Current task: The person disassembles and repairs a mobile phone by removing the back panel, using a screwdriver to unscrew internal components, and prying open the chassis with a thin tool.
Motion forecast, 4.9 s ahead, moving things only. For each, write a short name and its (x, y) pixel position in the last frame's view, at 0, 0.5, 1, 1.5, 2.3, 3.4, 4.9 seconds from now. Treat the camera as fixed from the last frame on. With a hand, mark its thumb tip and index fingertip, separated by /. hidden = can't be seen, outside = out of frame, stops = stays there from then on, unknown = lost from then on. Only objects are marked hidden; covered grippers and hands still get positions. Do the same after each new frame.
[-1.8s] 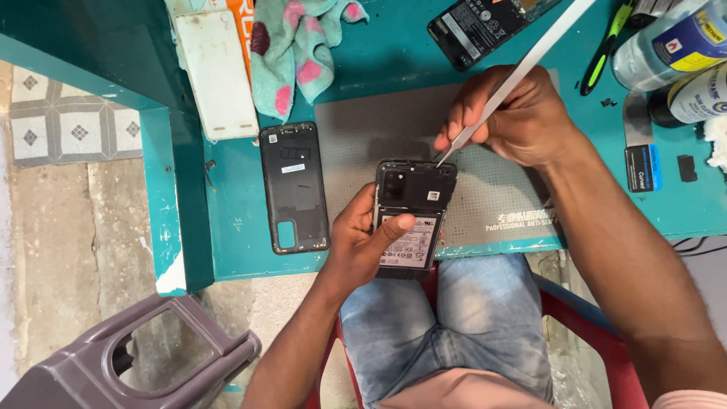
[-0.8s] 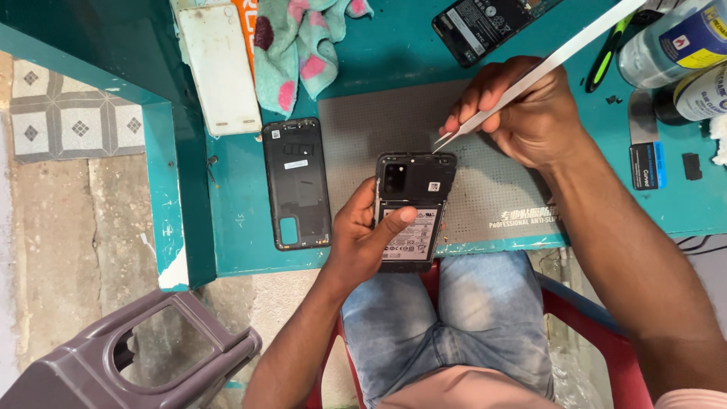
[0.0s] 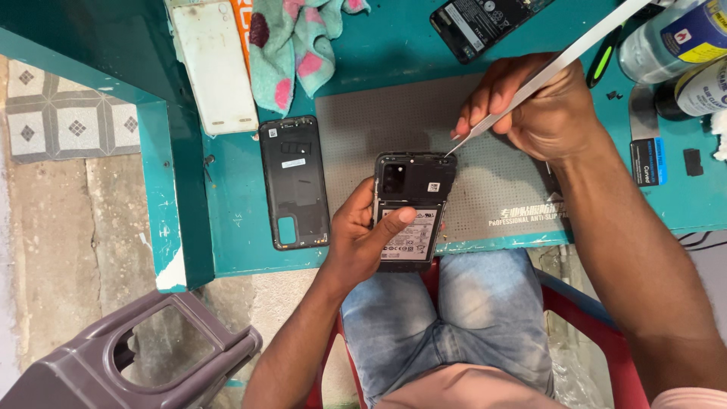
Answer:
opened black smartphone with exposed battery: (411, 211) (410, 211) (407, 210) (405, 211) (402, 206) (397, 199) (431, 153)
long metal tweezers: (545, 75) (546, 74) (526, 71) (490, 75) (508, 72) (503, 52) (477, 107)
small black motherboard cover plate: (416, 178) (414, 177) (412, 175) (408, 174) (404, 170) (396, 156) (378, 122)
left hand: (407, 213)/(412, 186) (406, 213)/(411, 185) (404, 210)/(408, 184) (401, 210)/(407, 182) (400, 205)/(403, 179) (397, 194)/(398, 168) (363, 182)/(351, 139)
right hand: (491, 117)/(504, 114) (495, 118)/(505, 114) (485, 114)/(488, 104) (465, 112)/(465, 100) (466, 111)/(471, 96) (488, 64)/(487, 41) (452, 187)/(455, 153)

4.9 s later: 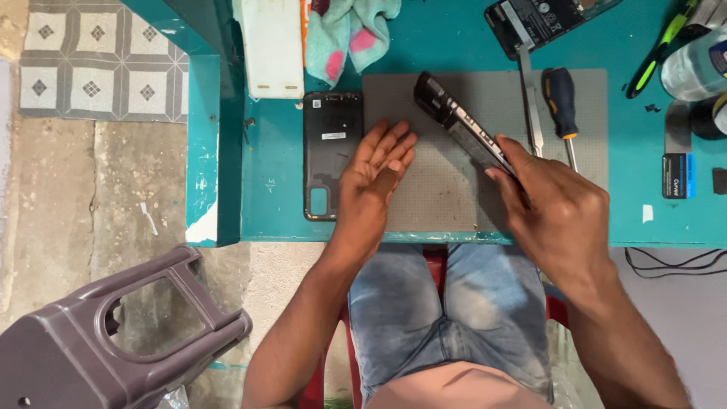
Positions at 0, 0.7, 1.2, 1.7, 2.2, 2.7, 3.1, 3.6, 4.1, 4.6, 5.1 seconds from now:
opened black smartphone with exposed battery: (475, 136) (475, 129) (480, 127) (491, 120) (492, 117) (499, 117) (516, 155) (478, 197) (478, 194) (492, 195) (495, 193)
small black motherboard cover plate: (432, 99) (432, 106) (440, 102) (427, 139) (427, 139) (427, 139) (427, 139) (427, 139) (427, 139) (427, 139) (420, 137)
left hand: (399, 162)/(388, 121) (350, 162)/(346, 130) (428, 211)/(443, 195) (427, 209)/(442, 194) (438, 192)/(441, 173) (453, 119)/(456, 90) (472, 122)/(465, 101) (420, 200)/(411, 185) (426, 199)/(416, 176) (436, 211)/(428, 192) (415, 188)/(411, 175)
right hand: (491, 172)/(501, 137) (506, 166)/(511, 144) (513, 164)/(520, 140) (516, 162)/(529, 136) (516, 158)/(533, 126) (522, 150)/(538, 117) (552, 172)/(555, 138) (511, 187)/(519, 154) (513, 185)/(531, 148) (467, 149)/(481, 111) (438, 152)/(435, 102)

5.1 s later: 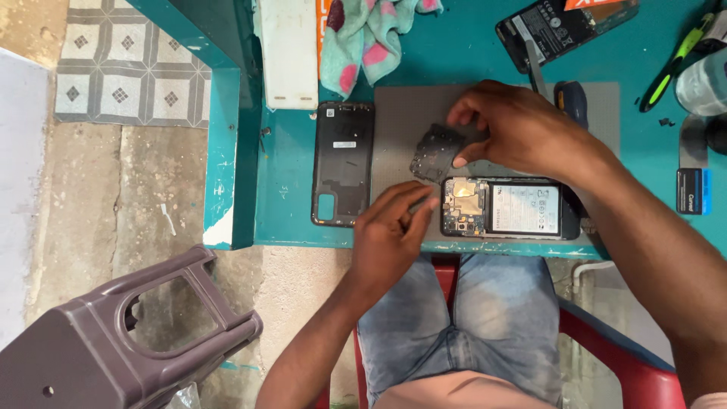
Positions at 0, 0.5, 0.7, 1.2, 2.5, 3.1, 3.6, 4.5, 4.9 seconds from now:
small black motherboard cover plate: (437, 152) (443, 153) (452, 152) (477, 95) (464, 111) (460, 110) (460, 110) (460, 110) (466, 108)
left hand: (431, 201)/(428, 188) (380, 155)/(384, 132) (388, 152)/(385, 141) (390, 153)/(384, 152) (420, 144)/(414, 142) (334, 160)/(330, 152) (330, 158)/(334, 149) (434, 150)/(437, 151) (371, 136)/(367, 133)
right hand: (455, 167)/(454, 118) (461, 163)/(442, 129) (464, 149)/(456, 131) (498, 81)/(495, 74) (481, 113)/(484, 96) (480, 110)/(482, 95) (482, 111)/(484, 96) (478, 110)/(477, 91) (490, 107)/(485, 90)

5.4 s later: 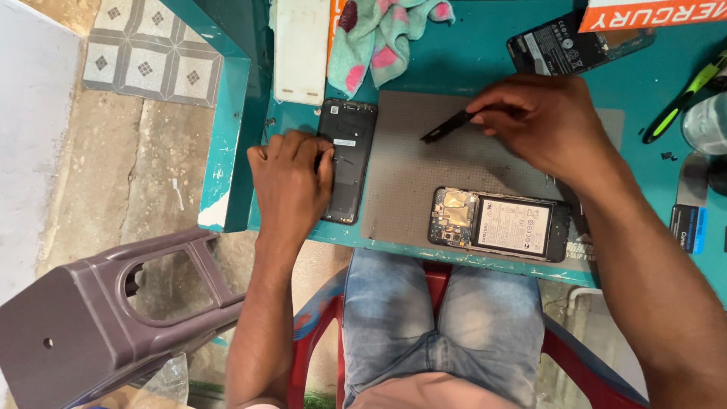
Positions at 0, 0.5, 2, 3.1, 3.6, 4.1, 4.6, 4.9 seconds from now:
small black motherboard cover plate: (449, 125) (433, 142) (335, 158) (332, 194) stops
left hand: (330, 152)/(327, 150) (388, 167)/(379, 133) (308, 172)/(300, 158) (432, 257)/(424, 198) (476, 224)/(450, 225) (484, 171)/(475, 153) (456, 257)/(443, 190) (449, 267)/(434, 190)
right hand: (476, 114)/(474, 105) (466, 127)/(466, 123) (467, 123)/(468, 110) (568, 113)/(585, 94) (561, 274)/(576, 282) (568, 174)/(592, 155) (509, 274)/(551, 229) (502, 277)/(547, 215)

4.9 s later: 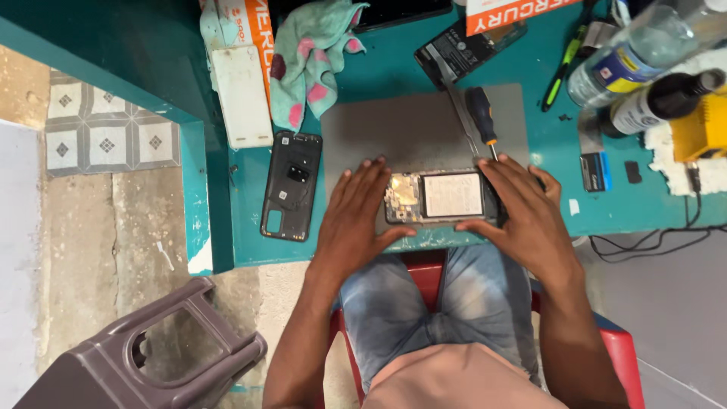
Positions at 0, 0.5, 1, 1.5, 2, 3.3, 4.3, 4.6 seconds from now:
opened black smartphone with exposed battery: (443, 197) (443, 200) (445, 166) (447, 164) (440, 160) (438, 155) stops
left hand: (414, 235)/(384, 168) (412, 246)/(384, 189) (414, 207)/(387, 151) (415, 200)/(385, 146) (414, 196)/(380, 142) (415, 194)/(379, 139) (393, 188)/(411, 165) (393, 187)/(411, 167)
right hand: (461, 231)/(483, 166) (466, 238)/(487, 168) (465, 201)/(491, 134) (465, 200)/(489, 132) (461, 196)/(485, 130) (470, 182)/(478, 116) (458, 195)/(463, 131) (459, 195)/(463, 132)

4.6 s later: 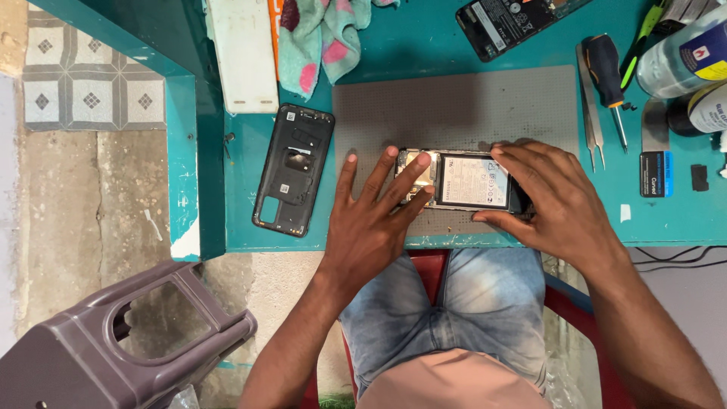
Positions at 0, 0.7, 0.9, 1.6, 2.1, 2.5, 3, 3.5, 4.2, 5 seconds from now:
long metal tweezers: (590, 108) (590, 108) (590, 108) (655, 135) (554, 182) (535, 171) (528, 152) (499, 130) (510, 138) (461, 150)
left hand: (408, 210)/(431, 191) (418, 216)/(428, 193) (419, 215)/(429, 192) (427, 217)/(397, 168) (425, 218)/(427, 187) (424, 218)/(427, 186) (424, 218)/(427, 186) (423, 217)/(427, 186) (423, 215)/(424, 184) (408, 216)/(430, 190)
right hand: (482, 223)/(495, 155) (569, 154)/(587, 135) (580, 146)/(603, 132) (626, 199)/(617, 172) (491, 198)/(514, 180) (471, 185)/(495, 168) (464, 175)/(486, 155) (456, 173)/(467, 151) (456, 178)/(470, 157) (438, 184)/(441, 164)

